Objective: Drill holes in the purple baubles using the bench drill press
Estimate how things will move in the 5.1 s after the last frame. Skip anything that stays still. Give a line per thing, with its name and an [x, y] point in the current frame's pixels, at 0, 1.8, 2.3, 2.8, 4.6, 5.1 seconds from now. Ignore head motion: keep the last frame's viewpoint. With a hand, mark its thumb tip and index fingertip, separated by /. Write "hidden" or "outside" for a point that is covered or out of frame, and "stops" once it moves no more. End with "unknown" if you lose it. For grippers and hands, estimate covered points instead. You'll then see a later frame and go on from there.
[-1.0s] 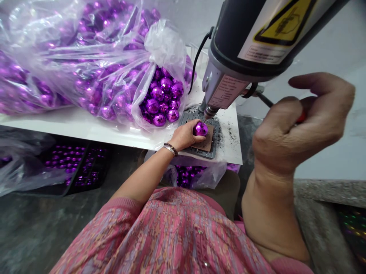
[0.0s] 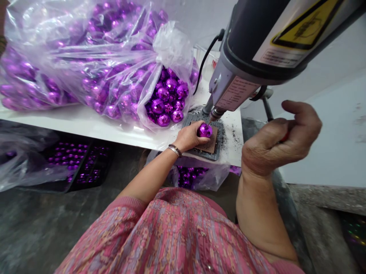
drill press feed lever with red knob: [269, 113] hidden [291, 88] [291, 89] hidden hidden
shiny purple bauble: [177, 116] [177, 116] [181, 116] [183, 135] [196, 128] [202, 130]
left hand: [207, 139]/[206, 126] [169, 117]/[173, 108] [184, 121]/[182, 108] [179, 138]/[184, 131] [200, 137]/[197, 122] [204, 140]/[205, 124]

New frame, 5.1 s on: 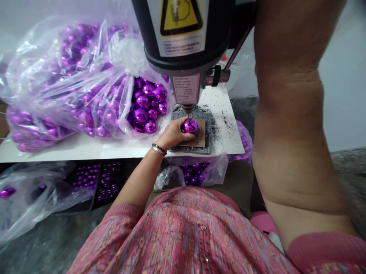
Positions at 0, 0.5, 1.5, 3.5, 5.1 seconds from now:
drill press feed lever with red knob: hidden hidden [228, 96] [240, 75] [241, 59]
shiny purple bauble: [151, 126] [151, 126] [151, 126] [154, 125] [190, 127]
left hand: [193, 137]/[192, 120] [194, 137]/[193, 121] [195, 136]/[193, 125] [154, 134]/[153, 118] [193, 136]/[189, 119]

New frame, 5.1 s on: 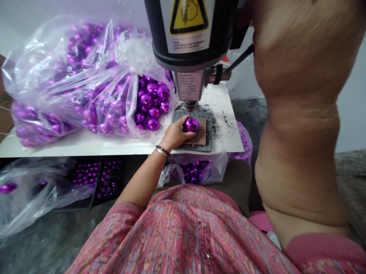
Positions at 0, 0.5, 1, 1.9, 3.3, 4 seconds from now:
drill press feed lever with red knob: [242, 57] [234, 80] [230, 90] [229, 94] [248, 60] [242, 65]
shiny purple bauble: [153, 124] [153, 124] [153, 124] [153, 124] [153, 117] [169, 127]
left hand: [194, 134]/[190, 117] [193, 134]/[191, 117] [194, 134]/[191, 117] [195, 133]/[193, 118] [151, 123]/[156, 115] [169, 129]/[169, 118]
right hand: outside [247, 68]/[230, 57] [240, 95]/[232, 75] [235, 109]/[227, 88] [278, 0]/[248, 15] outside/[237, 30]

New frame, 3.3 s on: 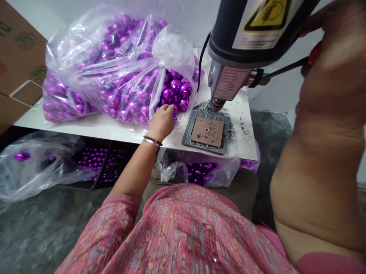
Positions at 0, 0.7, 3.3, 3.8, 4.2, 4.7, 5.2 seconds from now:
drill press feed lever with red knob: [290, 67] [287, 70] hidden hidden hidden [274, 90] [268, 94]
shiny purple bauble: [172, 111] [189, 123] [203, 124] [208, 124] [210, 126] stops
left hand: [170, 116]/[176, 109] [191, 124]/[189, 114] [204, 133]/[207, 118] [212, 133]/[210, 115] [212, 134]/[210, 120] stops
right hand: [341, 12]/[301, 24] outside/[291, 35] unknown

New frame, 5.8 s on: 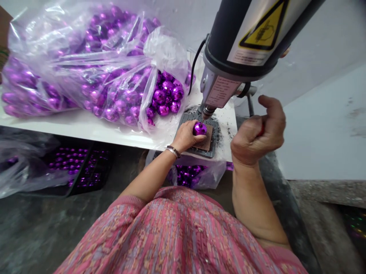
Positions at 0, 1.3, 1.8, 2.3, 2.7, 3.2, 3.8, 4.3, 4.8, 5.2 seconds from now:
drill press feed lever with red knob: [251, 108] hidden hidden [266, 87] [264, 89] [268, 89] [266, 90] [267, 90] stops
shiny purple bauble: [164, 110] [164, 110] [164, 110] [164, 110] [164, 110] [164, 109] [173, 117] [180, 121] [191, 128] [196, 128]
left hand: [202, 136]/[199, 124] [181, 177]/[187, 168] [169, 181]/[171, 183] unknown

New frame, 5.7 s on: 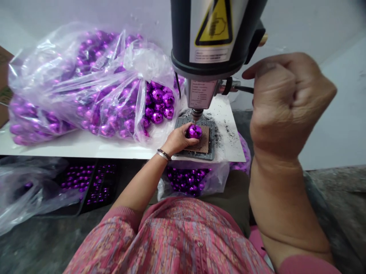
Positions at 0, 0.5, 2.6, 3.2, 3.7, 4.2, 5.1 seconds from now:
drill press feed lever with red knob: [246, 89] [240, 99] hidden [247, 87] [251, 81] [251, 72] [242, 99]
shiny purple bauble: [157, 118] [157, 118] [159, 118] [173, 133] [186, 133] [191, 132] [195, 132]
left hand: [197, 141]/[194, 125] [198, 141]/[195, 126] [164, 123]/[158, 115] [179, 142]/[177, 125] [188, 139]/[185, 126] [192, 140]/[191, 131] [198, 141]/[197, 129]
right hand: [275, 69]/[240, 77] [252, 104]/[235, 94] unknown

